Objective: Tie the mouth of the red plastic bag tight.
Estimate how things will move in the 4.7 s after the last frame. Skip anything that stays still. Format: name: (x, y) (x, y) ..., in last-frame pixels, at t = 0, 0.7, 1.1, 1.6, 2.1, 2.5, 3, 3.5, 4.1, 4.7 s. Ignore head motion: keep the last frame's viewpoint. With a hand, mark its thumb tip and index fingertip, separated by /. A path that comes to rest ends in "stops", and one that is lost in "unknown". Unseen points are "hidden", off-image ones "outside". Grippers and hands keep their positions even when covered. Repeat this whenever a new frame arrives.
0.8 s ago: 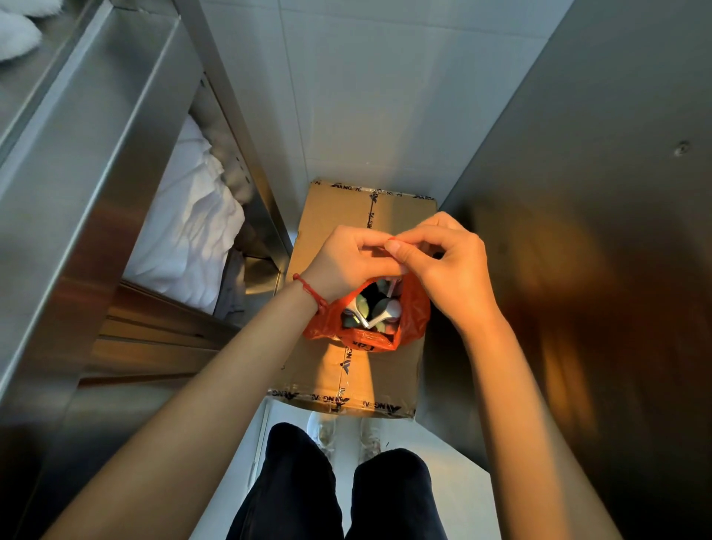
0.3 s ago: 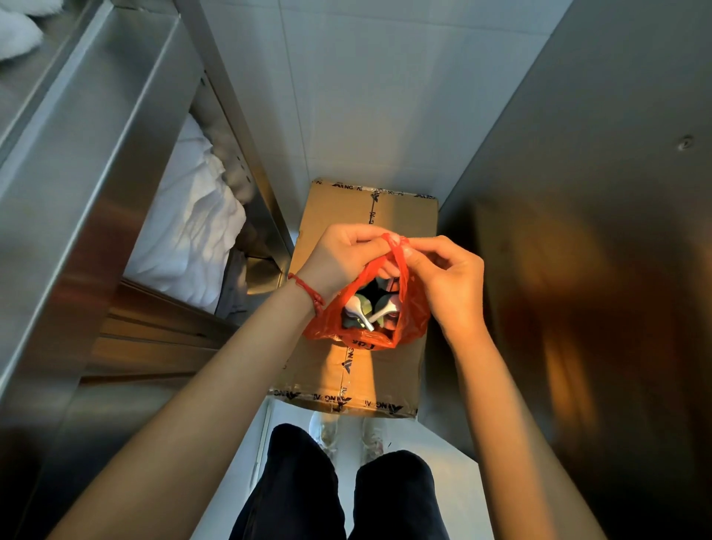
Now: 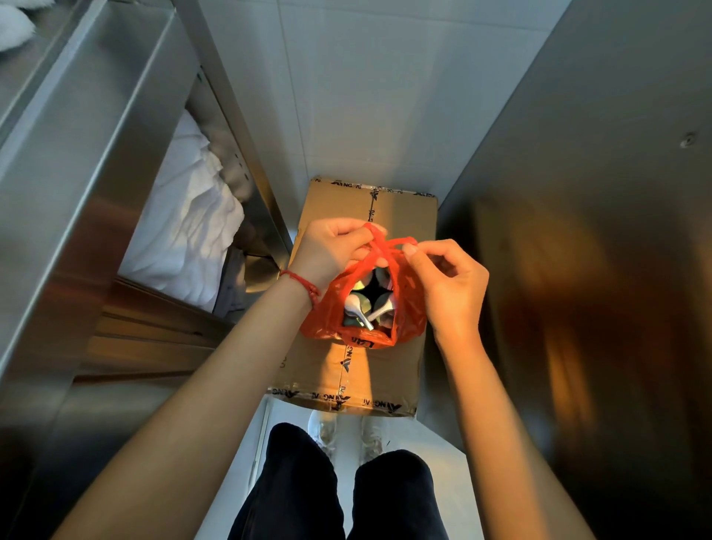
red plastic bag with pump bottles: (367, 298) (358, 298) (363, 301) (368, 296) (371, 290) (368, 288) (376, 293) (374, 298) (352, 343) (380, 467)
left hand: (375, 232)/(385, 235) (372, 230)/(381, 235) (369, 235)/(378, 233) (366, 235)/(377, 239) (333, 251)/(337, 247) (303, 258)/(307, 254) (382, 235)/(388, 224) (379, 237)/(385, 223) (351, 268)/(355, 253) (318, 433)/(316, 410)
right hand: (404, 249)/(406, 251) (364, 267)/(385, 236) (377, 255)/(389, 281) (376, 257)/(373, 252) (420, 251)/(407, 256) (442, 265)/(433, 268) (391, 236)/(395, 225) (372, 261)/(373, 241) (367, 287)/(363, 297) (378, 397)/(379, 413)

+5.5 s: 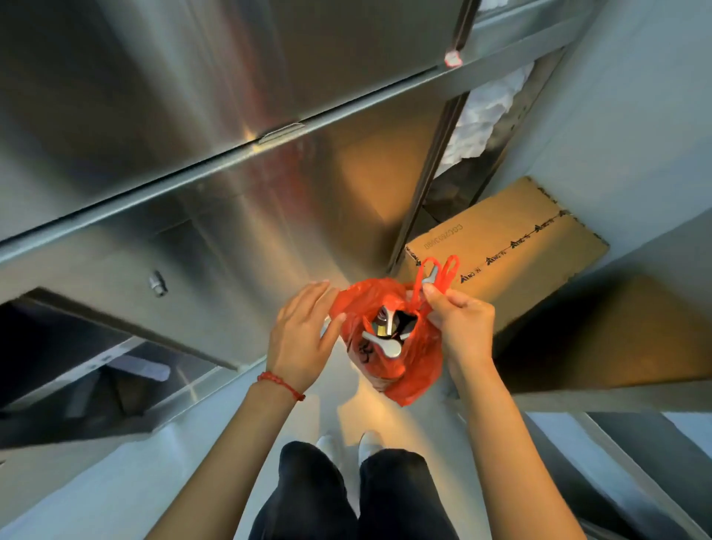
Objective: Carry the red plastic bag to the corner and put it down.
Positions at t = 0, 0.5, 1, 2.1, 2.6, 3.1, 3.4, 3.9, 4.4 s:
red plastic bag with pump bottles: (389, 337) (295, 457) outside outside outside outside outside outside outside
left hand: (340, 316)/(332, 292) (225, 482)/(201, 455) outside outside unknown
right hand: (420, 284)/(413, 291) (297, 393)/(290, 400) outside outside outside outside outside outside outside

